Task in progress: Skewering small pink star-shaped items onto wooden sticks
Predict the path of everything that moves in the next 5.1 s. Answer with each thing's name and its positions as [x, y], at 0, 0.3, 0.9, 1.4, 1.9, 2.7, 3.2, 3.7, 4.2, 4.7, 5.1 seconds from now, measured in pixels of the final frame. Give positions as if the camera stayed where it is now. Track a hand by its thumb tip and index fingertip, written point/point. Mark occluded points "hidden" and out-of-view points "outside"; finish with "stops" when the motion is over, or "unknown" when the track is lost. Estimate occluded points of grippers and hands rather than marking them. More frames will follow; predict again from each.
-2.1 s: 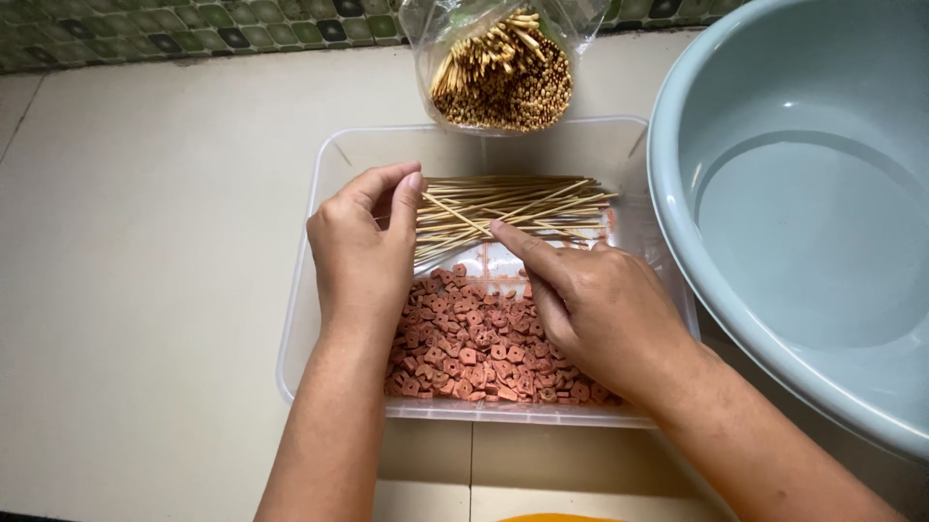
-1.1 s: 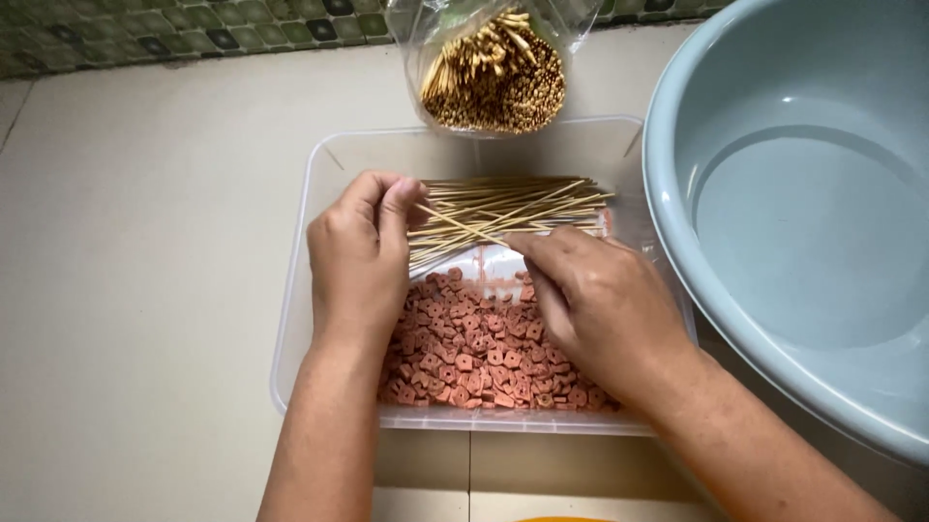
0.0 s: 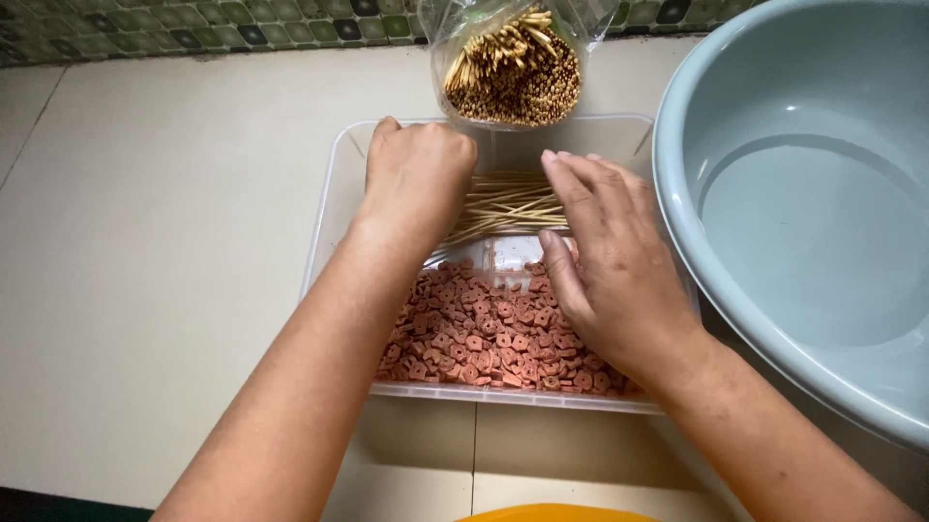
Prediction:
wooden skewer: hidden hidden hidden hidden [459, 29] [483, 196] [495, 223] [503, 204] [503, 208] stops
left hand: [439, 177]/[452, 188] [523, 93]/[470, 71] [447, 56]/[464, 62] [452, 50]/[475, 56] [326, 14]/outside [395, 154]/[412, 165] [388, 201]/[383, 195] [511, 266]/[523, 249] [544, 351]/[543, 329] [531, 352]/[539, 330] [535, 351]/[553, 350]
right hand: [544, 234]/[547, 158] [542, 245]/[533, 175] [547, 252]/[521, 194] [547, 256]/[521, 195] [547, 236]/[545, 157] [533, 237]/[521, 209] [556, 254]/[518, 219] [549, 242]/[528, 210] stops

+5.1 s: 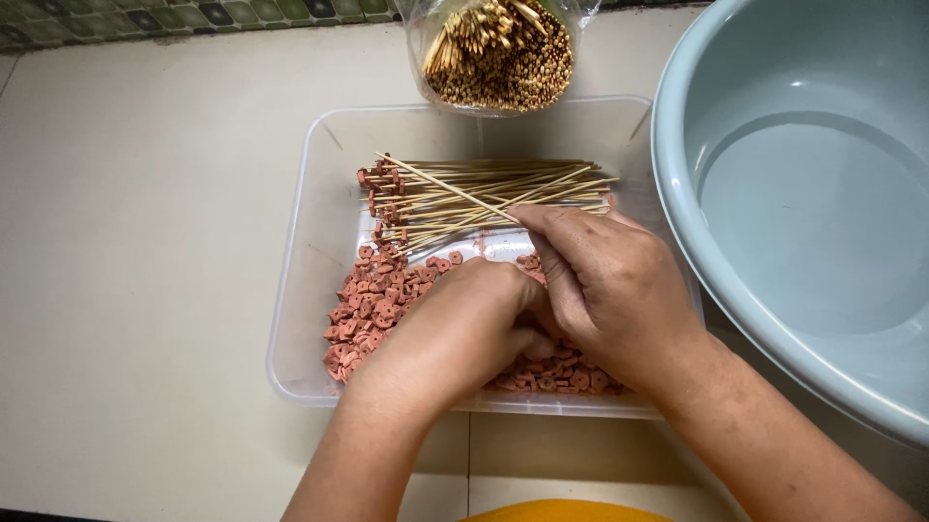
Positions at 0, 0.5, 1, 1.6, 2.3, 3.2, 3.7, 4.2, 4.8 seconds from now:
wooden skewer: [491, 209] [489, 218] [486, 224] [488, 223] [498, 211] [497, 170] hidden hidden hidden
pink star-shaped piece: hidden hidden hidden [402, 193] [423, 174] hidden hidden hidden hidden
left hand: [530, 355]/[550, 354] [543, 342]/[550, 333] [413, 189]/[407, 162] [397, 188]/[378, 159] [394, 211]/[422, 160] [394, 184]/[414, 185] [409, 169]/[420, 165] [450, 22]/[447, 37] outside
right hand: [545, 245]/[515, 212] [535, 250]/[515, 216] [535, 257]/[500, 216] [542, 263]/[502, 215] [553, 252]/[513, 207] [540, 259]/[519, 195] stops

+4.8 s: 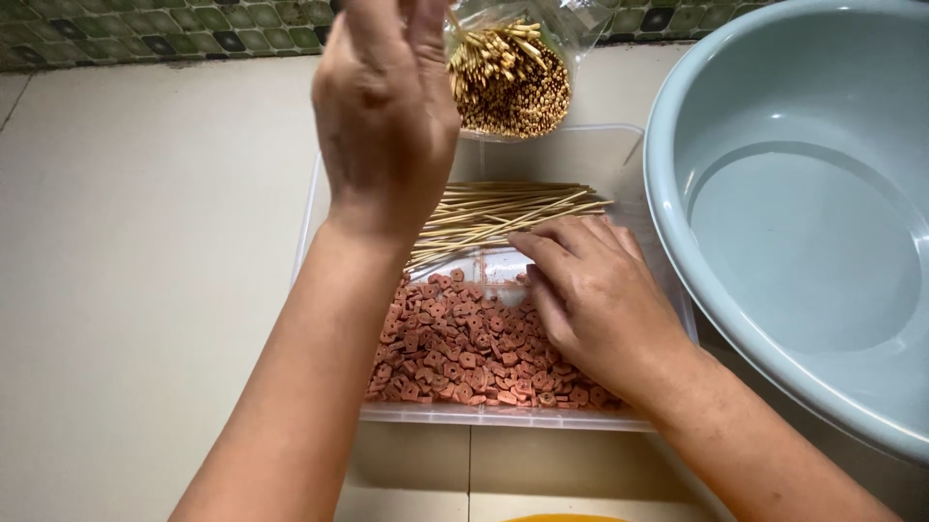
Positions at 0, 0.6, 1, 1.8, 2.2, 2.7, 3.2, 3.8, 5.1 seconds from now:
wooden skewer: [456, 23] [466, 187] [486, 196] [479, 211] stops
left hand: [426, 5]/outside [367, 90]/[375, 84] [521, 257]/[527, 242] [515, 351]/[516, 344] [508, 325]/[521, 330] [512, 328]/[523, 313] [534, 328]/[517, 340] [519, 339]/[535, 344] [525, 374]/[532, 342]
right hand: [536, 278]/[513, 238] [522, 272]/[518, 194] [549, 259]/[522, 212] [547, 260]/[517, 218] stops

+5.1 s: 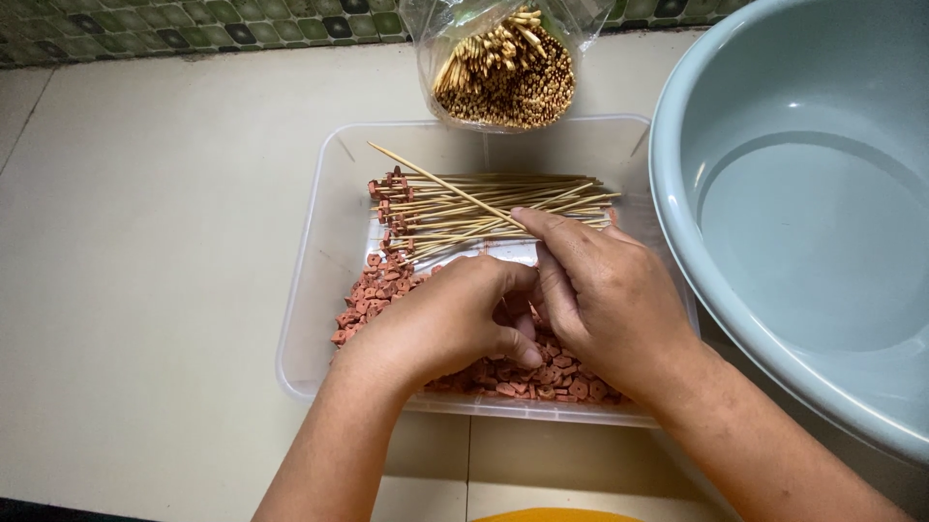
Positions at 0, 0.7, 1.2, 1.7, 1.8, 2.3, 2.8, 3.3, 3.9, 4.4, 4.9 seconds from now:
wooden skewer: [480, 203] [498, 179] [486, 203] [485, 205] [483, 206] [478, 214] [484, 220] [492, 234] hidden hidden hidden
left hand: [524, 366]/[532, 333] [502, 221]/[502, 204] [423, 163]/[415, 144] [406, 156]/[394, 142] [405, 156]/[390, 140] [394, 156]/[374, 141] [415, 170]/[414, 159] [400, 185]/[404, 157] [432, 189]/[445, 191] [500, 100]/[478, 46] [482, 67]/[479, 71]
right hand: [548, 256]/[519, 213] [551, 253]/[519, 180] [545, 267]/[503, 202] [544, 270]/[499, 205] [542, 272]/[498, 207] [541, 281]/[492, 214] [548, 282]/[495, 220] [534, 271]/[522, 248] [545, 261]/[520, 198] [539, 272]/[511, 218] [539, 278]/[505, 222]

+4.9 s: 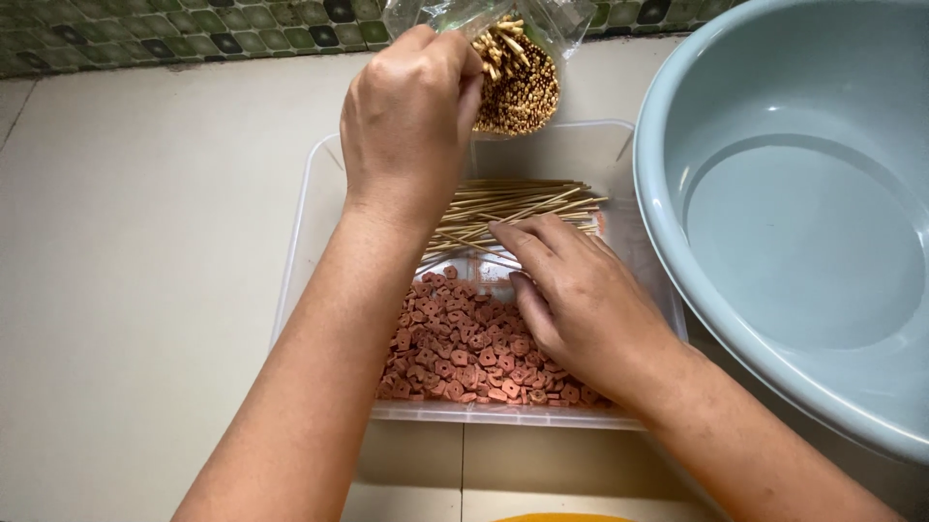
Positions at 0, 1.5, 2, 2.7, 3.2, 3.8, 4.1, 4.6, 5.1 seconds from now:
wooden skewer: hidden [526, 212] [549, 211] [548, 211] [547, 211] [541, 213] [514, 218] [469, 240] [470, 236]
left hand: [468, 75]/[465, 79] [591, 365]/[650, 367] [593, 350]/[576, 397] [540, 362]/[528, 326] [493, 345]/[522, 334] [510, 297]/[514, 289] [445, 218]/[432, 191] [381, 192]/[353, 169] [379, 180]/[356, 161]
right hand: [528, 282]/[494, 228] [544, 241]/[521, 188] [549, 226]/[527, 211] [550, 224]/[526, 209] [548, 227]/[525, 213] [544, 232]/[522, 208] [537, 252]/[505, 232] [521, 285]/[474, 231] [522, 283]/[477, 231]

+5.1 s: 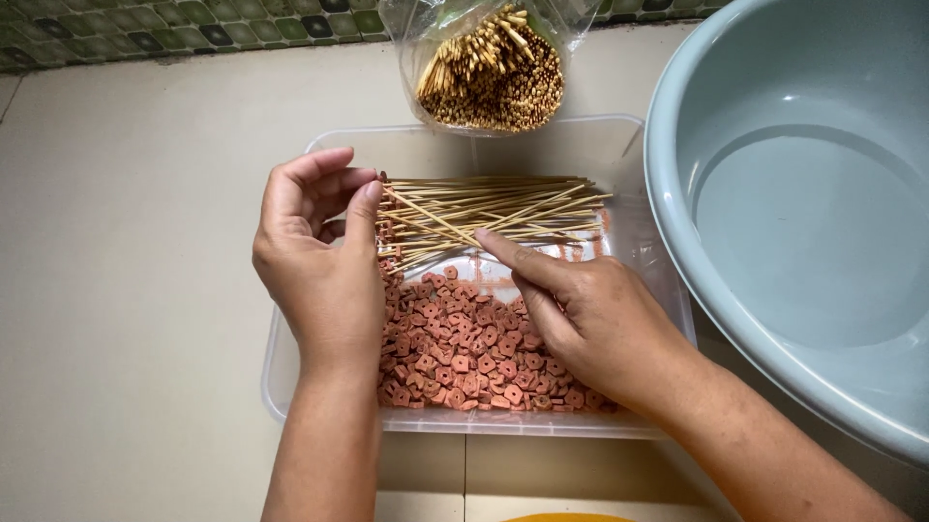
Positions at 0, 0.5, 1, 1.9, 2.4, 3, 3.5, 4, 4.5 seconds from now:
wooden skewer: [470, 239] [474, 242] [480, 238] [483, 237] [485, 243] stops
pink star-shaped piece: [383, 183] [384, 184] [389, 184] [395, 183] [396, 186] [401, 183] [413, 189] [402, 185] [396, 198]
left hand: [374, 182]/[350, 162] [366, 189]/[350, 151] [375, 189]/[356, 150] [385, 191]/[361, 156] [385, 190]/[362, 158] [393, 191]/[370, 154] [404, 198]/[378, 149] [392, 184]/[361, 147] [391, 193]/[347, 159]
right hand: [525, 288]/[477, 234] [538, 292]/[484, 235] [540, 288]/[486, 232] [545, 290]/[496, 234] [539, 290]/[495, 236] [536, 285]/[499, 235] [542, 278]/[509, 234] [533, 283]/[499, 235] [536, 279]/[502, 231]

